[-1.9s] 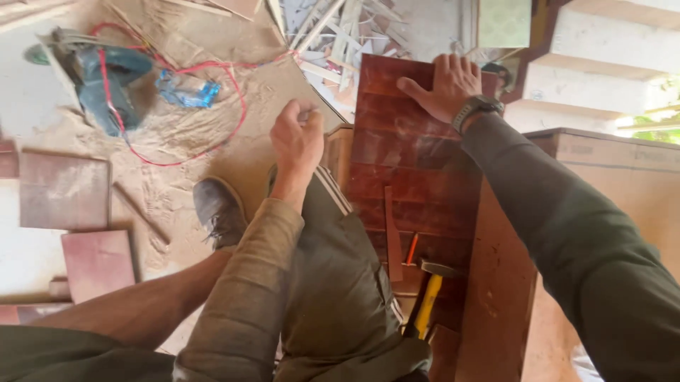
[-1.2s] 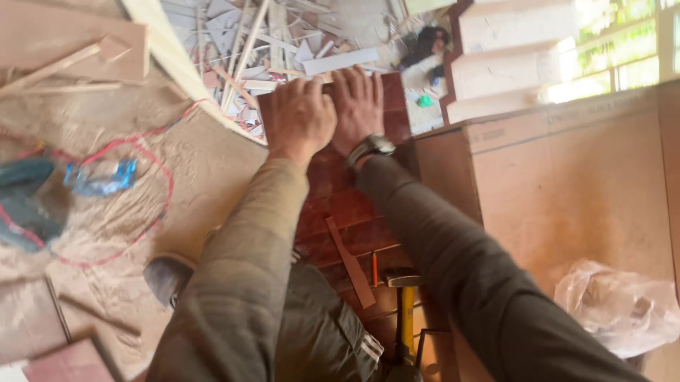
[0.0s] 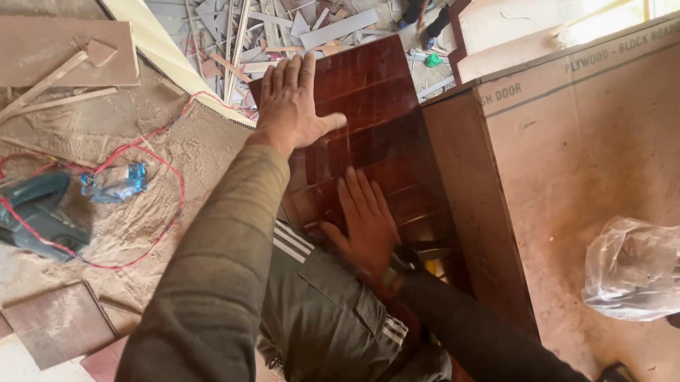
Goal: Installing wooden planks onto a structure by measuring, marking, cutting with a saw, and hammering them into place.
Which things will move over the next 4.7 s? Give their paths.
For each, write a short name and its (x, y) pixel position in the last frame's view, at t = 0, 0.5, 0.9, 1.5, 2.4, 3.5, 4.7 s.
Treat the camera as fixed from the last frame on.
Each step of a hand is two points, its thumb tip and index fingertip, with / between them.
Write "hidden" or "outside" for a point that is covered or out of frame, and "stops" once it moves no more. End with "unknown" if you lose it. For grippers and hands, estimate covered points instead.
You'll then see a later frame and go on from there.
left hand: (346, 118)/(308, 52) (335, 103)/(312, 53) (320, 96)/(313, 51) (323, 98)/(311, 51) (341, 85)/(312, 90) (350, 85)/(320, 79) (345, 84)/(316, 82)
right hand: (323, 222)/(339, 179) (332, 177)/(349, 161) (266, 200)/(272, 168) (366, 176)/(374, 150) (366, 175)/(374, 148) (336, 337)/(350, 331) outside/(287, 366)

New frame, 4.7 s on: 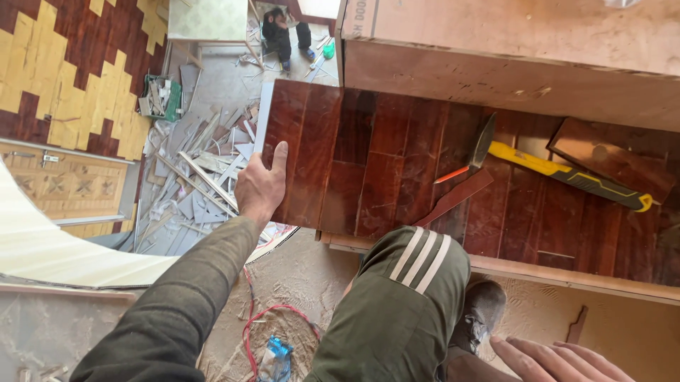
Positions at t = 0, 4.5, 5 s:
left hand: (282, 142)/(273, 164) (387, 120)/(376, 130) (295, 165)/(289, 162)

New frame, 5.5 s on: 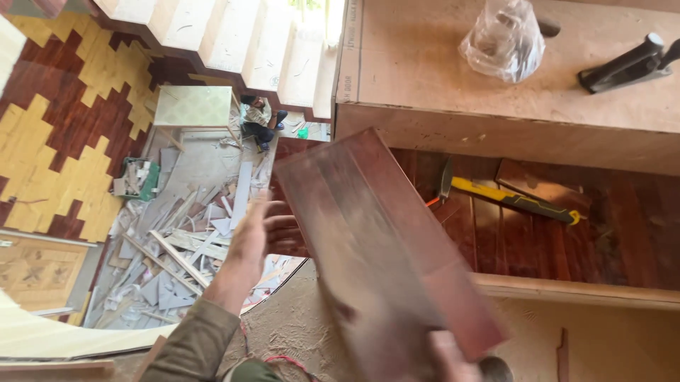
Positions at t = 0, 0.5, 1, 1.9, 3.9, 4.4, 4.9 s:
dusty dark brown wooden panel: (385, 265) (288, 234) (286, 216) (294, 218) (344, 278) (344, 273) (344, 269)
left hand: (272, 190)/(297, 204) (275, 183)/(256, 180) (279, 171)/(259, 168) (279, 177)/(262, 172) unknown
right hand: (411, 341)/(425, 336) (272, 317)/(262, 348) (285, 302)/(296, 298) (298, 318)/(300, 265) (416, 264)/(407, 261) (427, 307)/(422, 274) (437, 214)/(434, 204)

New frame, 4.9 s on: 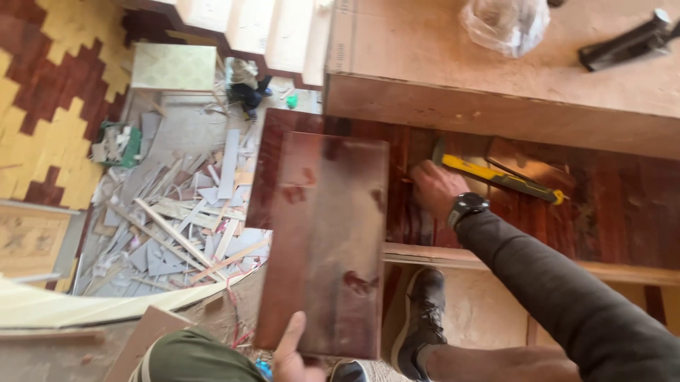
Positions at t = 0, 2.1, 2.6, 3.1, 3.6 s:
dusty dark brown wooden panel: (324, 244) hidden hidden (371, 205) (364, 198)
short orange pencil: hidden (423, 160) (425, 161) (425, 160) (438, 155)
right hand: (418, 190)/(416, 180) (404, 162)/(409, 143) (405, 163)/(410, 145) (405, 163)/(410, 145) (416, 158)/(420, 143)

